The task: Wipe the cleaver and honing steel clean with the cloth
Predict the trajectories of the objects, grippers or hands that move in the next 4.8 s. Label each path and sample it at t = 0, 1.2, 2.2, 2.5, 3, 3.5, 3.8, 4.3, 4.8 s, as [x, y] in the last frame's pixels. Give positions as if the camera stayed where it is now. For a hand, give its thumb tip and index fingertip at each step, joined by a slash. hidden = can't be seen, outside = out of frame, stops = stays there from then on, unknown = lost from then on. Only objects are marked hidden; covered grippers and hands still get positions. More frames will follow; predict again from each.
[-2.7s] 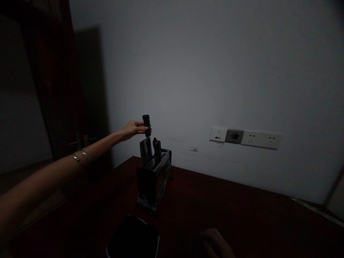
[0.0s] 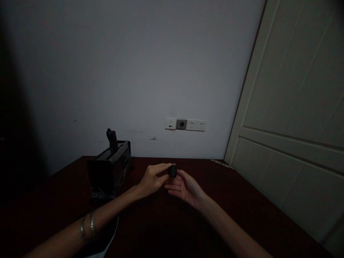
steel cleaver with black handle: [172, 176] [172, 171] [178, 182] [178, 184] [174, 191] stops
black and white cloth: [102, 240] [102, 240] [91, 237] [103, 232] [156, 149] [174, 173] [171, 173] [171, 169] [169, 168]
left hand: [171, 175]/[177, 167] [168, 200]/[177, 186] [72, 230]/[67, 234] [103, 214]/[98, 220] [157, 139]/[155, 142] [171, 173]/[176, 167] [177, 188]/[184, 175] [177, 176]/[182, 164] [175, 175]/[179, 163]
right hand: [175, 170]/[169, 176] [173, 174]/[168, 183] [184, 189]/[182, 190] [185, 192]/[183, 194] [182, 196]/[178, 202] [184, 195]/[179, 201] [184, 194]/[178, 201] [184, 195]/[179, 203] [184, 196]/[179, 205]

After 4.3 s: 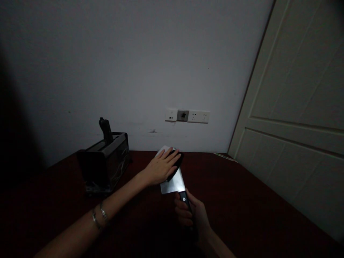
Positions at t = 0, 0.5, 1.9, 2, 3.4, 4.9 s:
black and white cloth: [170, 161] [169, 160] [178, 165] [175, 158] [168, 154] [176, 173]
left hand: [177, 169]/[183, 156] [176, 167]/[180, 155] [192, 182]/[197, 167] [186, 168]/[191, 156] [177, 157]/[181, 146] [183, 186]/[192, 169]
right hand: [185, 190]/[179, 198] [185, 191]/[180, 200] [188, 191]/[181, 203] [187, 193]/[181, 204] [184, 196]/[178, 207] [189, 189]/[185, 199]

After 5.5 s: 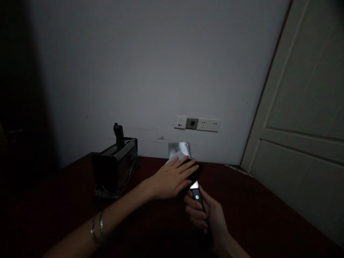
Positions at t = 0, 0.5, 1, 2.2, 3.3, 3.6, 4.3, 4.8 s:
steel cleaver with black handle: [189, 181] [178, 175] [179, 175] [180, 175] [183, 172] [185, 171] [182, 173] [180, 176]
black and white cloth: [183, 168] [177, 165] [178, 164] [168, 153] [168, 152] [172, 162] [183, 162] [179, 155]
left hand: [192, 184]/[200, 168] [184, 177]/[191, 164] [185, 175]/[191, 168] [172, 158]/[173, 146] [171, 157]/[175, 146] [174, 170]/[180, 156] [191, 177]/[196, 160] [188, 165]/[191, 151]
right hand: [197, 187]/[193, 197] [185, 181]/[181, 190] [186, 182]/[182, 190] [188, 180]/[185, 188] [190, 177]/[188, 184] [191, 175]/[189, 182] [189, 178]/[186, 189] [188, 181]/[184, 191]

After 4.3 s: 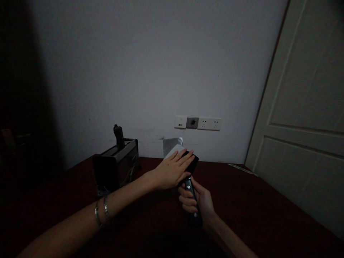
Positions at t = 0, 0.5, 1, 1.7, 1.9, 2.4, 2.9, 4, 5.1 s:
steel cleaver with black handle: [182, 172] [179, 175] [176, 176] [175, 176] [175, 175] [183, 169] [187, 168] [181, 168] [182, 165]
black and white cloth: [182, 161] [179, 154] [173, 151] [170, 140] [168, 141] [174, 148] [182, 157] [152, 124] [163, 203]
left hand: [191, 176]/[196, 159] [188, 164]/[190, 149] [180, 158]/[183, 143] [174, 143]/[176, 133] [171, 137]/[174, 135] unknown
right hand: [189, 178]/[186, 188] [187, 180]/[184, 190] [186, 180]/[182, 191] [186, 182]/[182, 194] [187, 181]/[183, 192] [192, 174]/[189, 183] [194, 173]/[191, 182] [192, 174]/[189, 186] [188, 170]/[183, 177]

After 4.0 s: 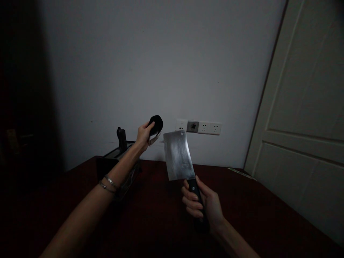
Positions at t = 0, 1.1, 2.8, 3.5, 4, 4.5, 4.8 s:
steel cleaver with black handle: [183, 171] [184, 168] [172, 173] [162, 171] [160, 176] [160, 178] [165, 182]
black and white cloth: [155, 128] [164, 206] [154, 206] [168, 210] [169, 200] [193, 156] [170, 158]
left hand: [157, 125]/[157, 123] [176, 204]/[177, 199] unknown
right hand: [194, 177]/[191, 188] [189, 173]/[184, 180] [171, 186]/[168, 181] [171, 198]/[175, 194] [169, 200]/[170, 198] [192, 149]/[192, 150] [176, 159]/[166, 148]

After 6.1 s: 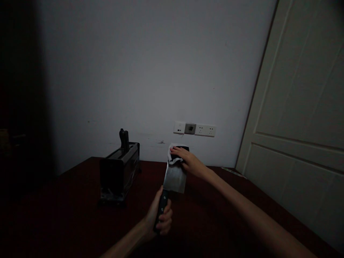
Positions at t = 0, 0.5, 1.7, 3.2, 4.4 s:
steel cleaver with black handle: [173, 184] [173, 187] [171, 184] [170, 181] [169, 175]
black and white cloth: [177, 156] [178, 161] [171, 152] [182, 154] [174, 191]
right hand: [183, 164]/[169, 156] [185, 170]/[170, 161] [176, 163]/[162, 152] [187, 162]/[176, 152] [183, 200]/[165, 188]

